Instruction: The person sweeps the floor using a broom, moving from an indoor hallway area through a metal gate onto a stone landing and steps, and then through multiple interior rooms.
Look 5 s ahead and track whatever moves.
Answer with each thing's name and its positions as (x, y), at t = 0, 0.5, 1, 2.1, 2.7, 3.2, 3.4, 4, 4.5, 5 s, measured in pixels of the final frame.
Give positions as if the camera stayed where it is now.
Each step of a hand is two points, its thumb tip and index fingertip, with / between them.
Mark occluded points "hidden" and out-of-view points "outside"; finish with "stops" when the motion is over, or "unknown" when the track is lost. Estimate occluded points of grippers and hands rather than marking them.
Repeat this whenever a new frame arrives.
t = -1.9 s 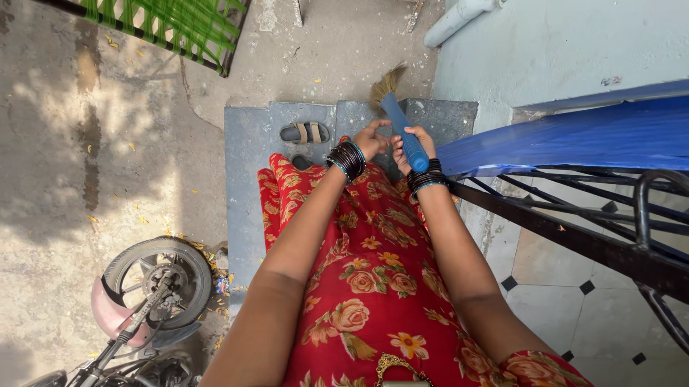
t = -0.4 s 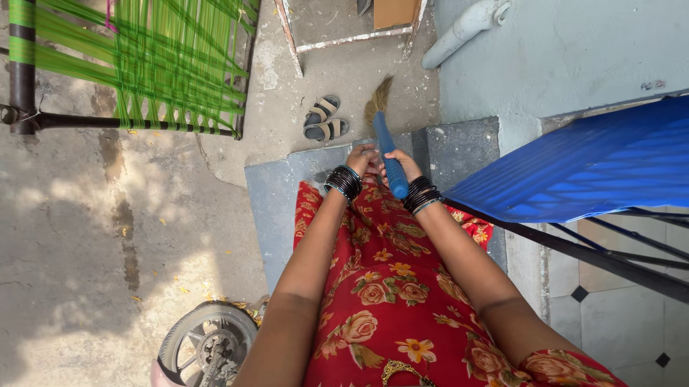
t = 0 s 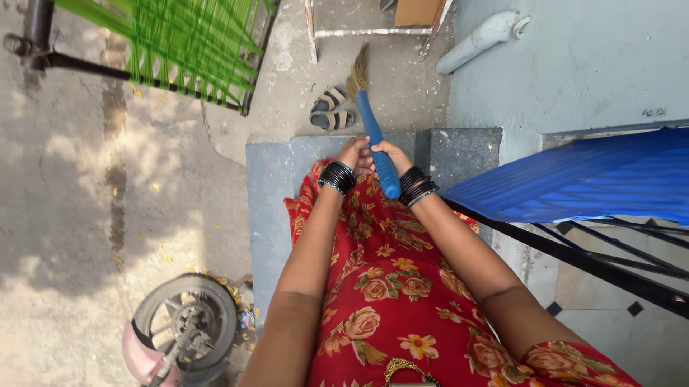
grass broom with blue handle: (368, 118) (358, 152) (373, 206) (397, 381) (369, 288) (376, 296) outside outside outside (376, 288)
left hand: (367, 138)/(367, 138) (382, 163)/(381, 167) (376, 223)/(370, 216) (435, 361)/(422, 360) (446, 335)/(435, 327) (448, 366)/(434, 355) outside/(448, 383) outside outside (459, 368)/(443, 356)
right hand: (374, 150)/(367, 155) (390, 196)/(383, 186) (403, 235)/(396, 224) outside (458, 273)/(422, 254) (417, 292)/(400, 286) (418, 359)/(398, 365) (397, 366)/(385, 366) (433, 361)/(411, 367) (403, 275)/(393, 265)

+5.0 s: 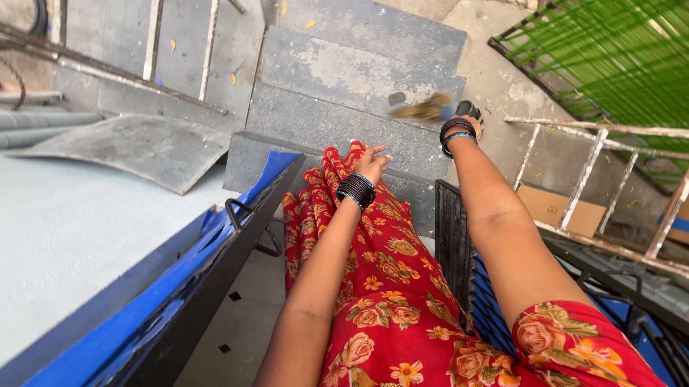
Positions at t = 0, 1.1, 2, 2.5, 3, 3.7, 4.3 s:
grass broom with blue handle: (441, 111) (365, 86) (354, 165) (312, 201) (341, 256) outside outside
blue and black gate leaf with embossed top latch: (183, 279) (183, 279) (183, 279) outside outside (79, 251) (79, 251)
blue and black gate leaf with plain top rail: (549, 290) (549, 290) (549, 290) (549, 290) (549, 290) outside outside
left hand: (389, 158)/(383, 149) (370, 159)/(364, 150) (327, 195)/(316, 184) (272, 254)/(268, 244) (318, 220)/(301, 191) outside outside
right hand: (452, 134)/(457, 128) (405, 139)/(408, 132) (360, 161)/(352, 168) (311, 187)/(298, 181) (358, 248)/(330, 243) outside outside

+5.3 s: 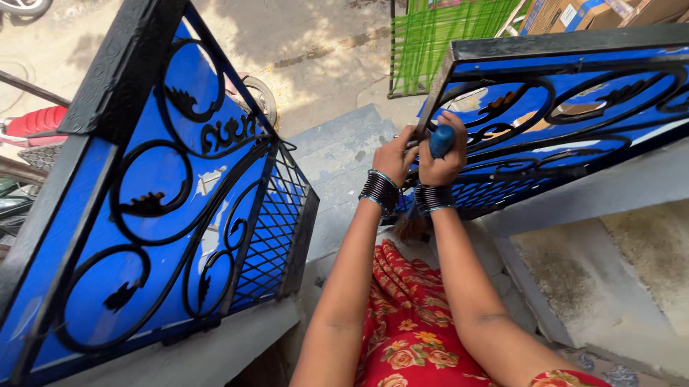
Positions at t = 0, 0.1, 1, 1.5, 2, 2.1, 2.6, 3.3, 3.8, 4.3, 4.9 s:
grass broom with blue handle: (426, 183) (423, 204) (376, 214) (316, 143) (317, 120) (326, 127) (401, 219) (441, 263) (463, 281) (466, 298) (462, 312)
blue and black gate leaf with embossed top latch: (183, 199) (183, 199) (183, 199) (197, 221) (208, 216) (218, 216) (260, 229) (268, 246) (269, 257) (266, 258) (290, 270)
blue and black gate leaf with plain top rail: (549, 124) (551, 137) (535, 155) (535, 155) (535, 155) (535, 155) (535, 155) (580, 145) (577, 157) stops
left hand: (419, 147)/(416, 126) (422, 165)/(418, 145) (331, 164)/(326, 157) (286, 117)/(249, 109) (308, 122)/(280, 111) (322, 128)/(295, 114) (388, 174)/(366, 154) (423, 191)/(413, 176) (442, 225)/(435, 211) (443, 228)/(440, 226) (340, 287)/(258, 318)
right hand: (427, 135)/(441, 120) (422, 166)/(442, 154) (318, 174)/(315, 142) (291, 123)/(287, 96) (308, 116)/(306, 81) (317, 125)/(318, 89) (387, 206)/(412, 195) (426, 197)/(452, 173) (451, 227)/(466, 212) (440, 248)/(470, 225) (439, 235)/(467, 218)

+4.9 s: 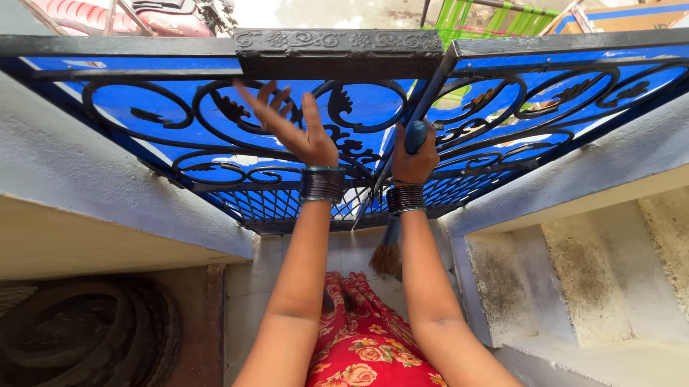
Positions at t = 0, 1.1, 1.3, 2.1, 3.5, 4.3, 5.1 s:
grass broom with blue handle: (398, 199) (440, 214) (450, 223) (383, 348) outside outside hidden
blue and black gate leaf with plain top rail: (527, 124) (454, 155) (454, 155) (454, 155) hidden hidden hidden
left hand: (309, 96)/(239, 90) (427, 180)/(427, 205) (428, 206)/(421, 234) outside outside outside unknown
right hand: (398, 125)/(423, 117) (452, 170)/(475, 165) (434, 202)/(461, 191) outside outside outside unknown

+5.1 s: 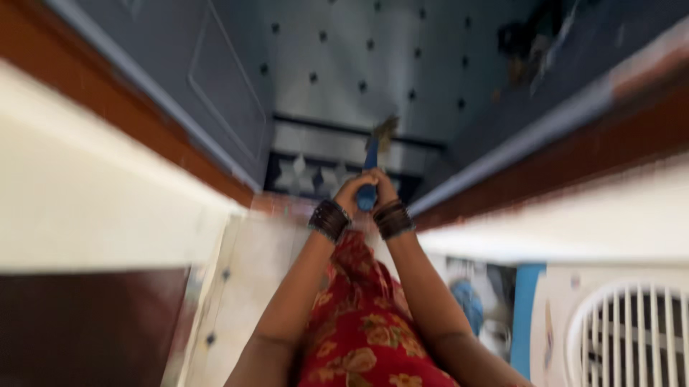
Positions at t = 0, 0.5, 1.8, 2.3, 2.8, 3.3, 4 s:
grass broom with blue handle: (372, 159) (356, 23) outside outside outside outside outside
left hand: (371, 182)/(376, 187) (372, 30)/(358, 50) outside outside outside outside outside
right hand: (372, 175)/(367, 179) (375, 41)/(363, 43) outside outside outside outside outside

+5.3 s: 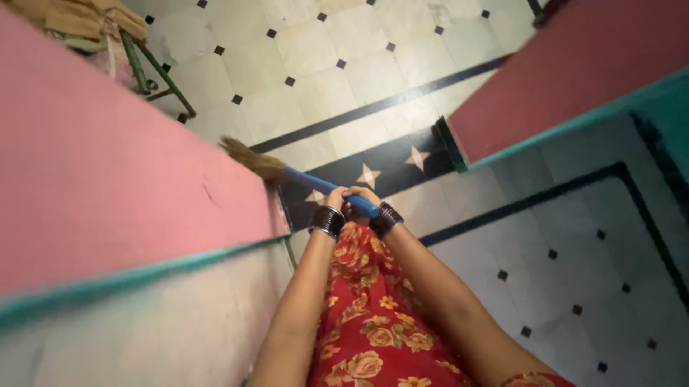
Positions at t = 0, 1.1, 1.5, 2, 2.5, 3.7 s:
grass broom with blue handle: (301, 178) outside outside outside outside outside
left hand: (345, 181)/(347, 190) outside outside outside outside outside
right hand: (344, 191)/(342, 197) outside outside outside outside outside

